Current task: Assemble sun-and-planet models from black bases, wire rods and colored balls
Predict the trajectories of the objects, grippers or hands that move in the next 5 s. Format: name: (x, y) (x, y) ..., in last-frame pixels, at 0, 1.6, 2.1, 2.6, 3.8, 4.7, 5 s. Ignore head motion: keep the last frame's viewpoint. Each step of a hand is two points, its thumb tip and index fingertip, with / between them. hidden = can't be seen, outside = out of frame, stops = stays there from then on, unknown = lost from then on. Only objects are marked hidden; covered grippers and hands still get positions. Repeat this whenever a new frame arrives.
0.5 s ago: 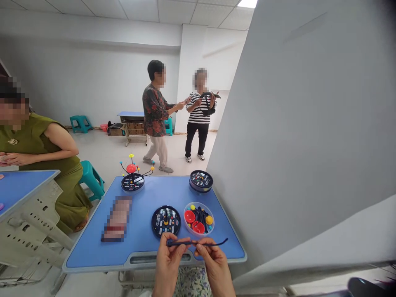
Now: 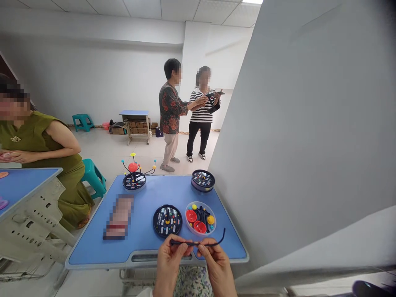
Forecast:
short black connector arm: (181, 243) (179, 245) (168, 218) (172, 204) (174, 206) (166, 207) (168, 210)
curved black wire rod: (215, 243) (212, 246) (188, 210) (180, 185) (180, 185) (176, 191) (178, 199)
left hand: (189, 240)/(185, 241) (185, 244)/(183, 245) (167, 218)/(170, 217) (171, 208)/(172, 207) (173, 211)/(174, 208) (163, 211)/(167, 213) (160, 218)/(162, 219)
right hand: (200, 243)/(200, 242) (194, 244)/(194, 245) (193, 225)/(193, 218) (187, 221)/(180, 211) (183, 217)/(172, 201) (175, 219)/(163, 203) (171, 223)/(160, 213)

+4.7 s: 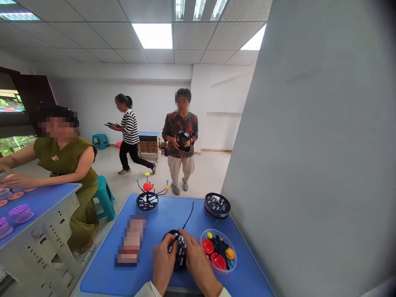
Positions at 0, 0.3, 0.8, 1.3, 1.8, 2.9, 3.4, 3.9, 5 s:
curved black wire rod: (189, 215) (191, 224) (191, 219) stops
short black connector arm: hidden hidden hidden hidden hidden (215, 244) (195, 259) (183, 264) (191, 270)
curved black wire rod: hidden hidden hidden hidden hidden (254, 250) (227, 280) (213, 267) (225, 276)
left hand: (177, 237)/(180, 240) (173, 245)/(175, 248) (174, 240)/(175, 243) (196, 251)/(198, 254) (212, 247)/(221, 245) (218, 245)/(222, 245) (194, 258)/(192, 254) (185, 259)/(181, 258) (192, 267)/(189, 267)
right hand: (190, 249)/(176, 228) (184, 253)/(173, 239) (212, 258)/(202, 246) (226, 247)/(222, 255) (231, 246)/(227, 249) (254, 252)/(243, 245) (229, 270)/(214, 251) (214, 263)/(208, 263) (212, 267)/(208, 271)

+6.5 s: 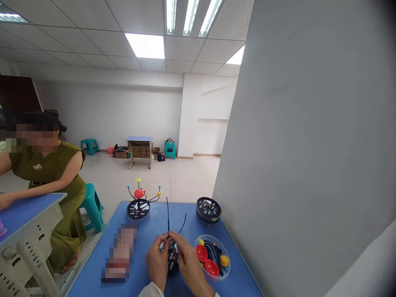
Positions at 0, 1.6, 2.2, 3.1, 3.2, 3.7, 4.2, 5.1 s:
curved black wire rod: (168, 210) (175, 215) stops
short black connector arm: hidden hidden (201, 249) (196, 266) (197, 266) (196, 267) (194, 269) (193, 279)
curved black wire rod: hidden hidden hidden (220, 249) (222, 255) (222, 261) (220, 269) (220, 280)
left hand: (170, 235)/(171, 238) (171, 238)/(170, 240) (200, 246)/(200, 246) (195, 268)/(193, 264) (194, 267)/(192, 265) (193, 261)/(191, 263) (191, 264)/(191, 265) (193, 273)/(193, 278)
right hand: (179, 248)/(168, 231) (224, 264)/(218, 267) unknown

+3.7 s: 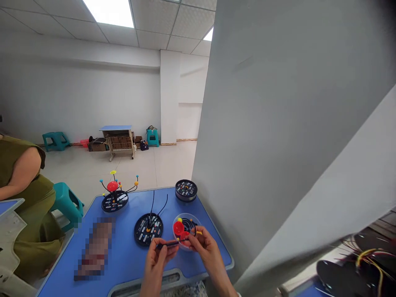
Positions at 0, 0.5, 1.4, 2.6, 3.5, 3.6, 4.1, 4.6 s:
short black connector arm: (168, 245) (167, 247) (167, 255) (155, 231) (155, 213) (156, 213) (153, 216) (155, 220)
curved black wire rod: (192, 233) (191, 241) (190, 250) (172, 224) (168, 208) (169, 208) (165, 205) (166, 213)
left hand: (166, 240)/(166, 242) (165, 243)/(166, 243) (167, 250)/(168, 253) (150, 230)/(152, 229) (149, 215)/(150, 214) (148, 215)/(150, 214) (147, 218)/(151, 217) (147, 223)/(151, 223)
right hand: (190, 232)/(191, 230) (188, 239)/(186, 237) (183, 245)/(182, 252) (178, 245)/(177, 236) (170, 225)/(162, 216) (160, 225)/(152, 212) (155, 229)/(148, 213) (155, 233)/(147, 219)

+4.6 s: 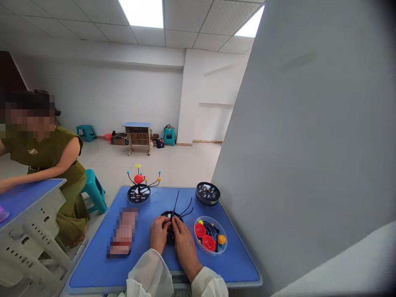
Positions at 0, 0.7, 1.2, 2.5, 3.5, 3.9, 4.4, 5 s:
left hand: (169, 219)/(173, 220) (190, 240)/(194, 232) (204, 250)/(211, 244) (200, 249)/(199, 229) (200, 244)/(203, 244) stops
right hand: (177, 231)/(170, 216) (210, 233)/(203, 232) (223, 229)/(213, 231) (216, 245)/(211, 248) (222, 227)/(210, 222) (220, 225)/(212, 229) (211, 223)/(205, 223) (215, 217)/(213, 221)

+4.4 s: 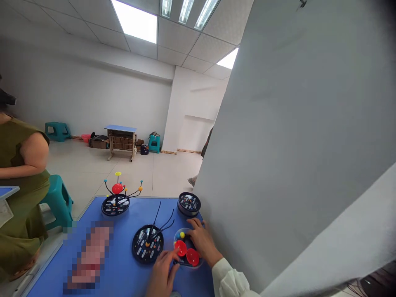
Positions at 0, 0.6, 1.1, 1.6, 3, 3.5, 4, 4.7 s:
short black connector arm: (182, 263) (182, 262) (171, 257) (169, 252) (174, 288) (177, 291) stops
left hand: (176, 260)/(180, 260) (177, 259)/(181, 257) (166, 245)/(169, 246) (170, 247)/(167, 242) (176, 281)/(165, 282) (178, 287)/(169, 288) (178, 288)/(174, 289) (181, 288)/(177, 290)
right hand: (190, 235)/(185, 235) (194, 228)/(192, 233) (193, 230)/(190, 236) (192, 235)/(190, 239) (198, 282)/(199, 282) (200, 285)/(201, 283) (199, 282)/(195, 288) (196, 285)/outside

